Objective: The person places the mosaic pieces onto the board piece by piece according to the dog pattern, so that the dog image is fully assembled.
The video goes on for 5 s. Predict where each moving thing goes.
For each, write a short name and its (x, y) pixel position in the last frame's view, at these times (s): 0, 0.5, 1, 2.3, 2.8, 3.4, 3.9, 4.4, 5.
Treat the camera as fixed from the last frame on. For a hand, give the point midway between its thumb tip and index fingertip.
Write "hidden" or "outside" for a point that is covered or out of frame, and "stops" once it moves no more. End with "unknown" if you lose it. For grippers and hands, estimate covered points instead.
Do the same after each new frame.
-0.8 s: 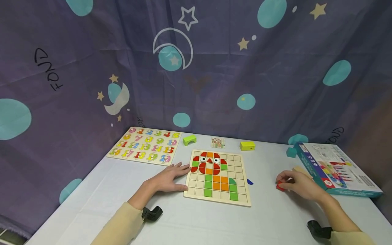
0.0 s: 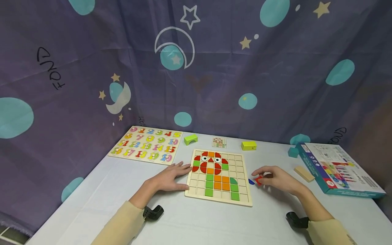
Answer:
red quarter-circle mosaic piece: (258, 180) (252, 179) (242, 176) (226, 172) stops
right hand: (261, 180) (256, 179) (246, 176) (230, 172) (232, 173) (244, 170) (256, 178) (255, 184) (257, 185)

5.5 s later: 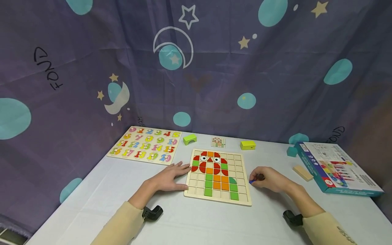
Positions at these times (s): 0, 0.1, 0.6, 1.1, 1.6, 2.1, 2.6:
dark blue curved mosaic piece: (252, 182) (252, 182) (242, 182) stops
right hand: (257, 184) (256, 184) (247, 184) (244, 184) stops

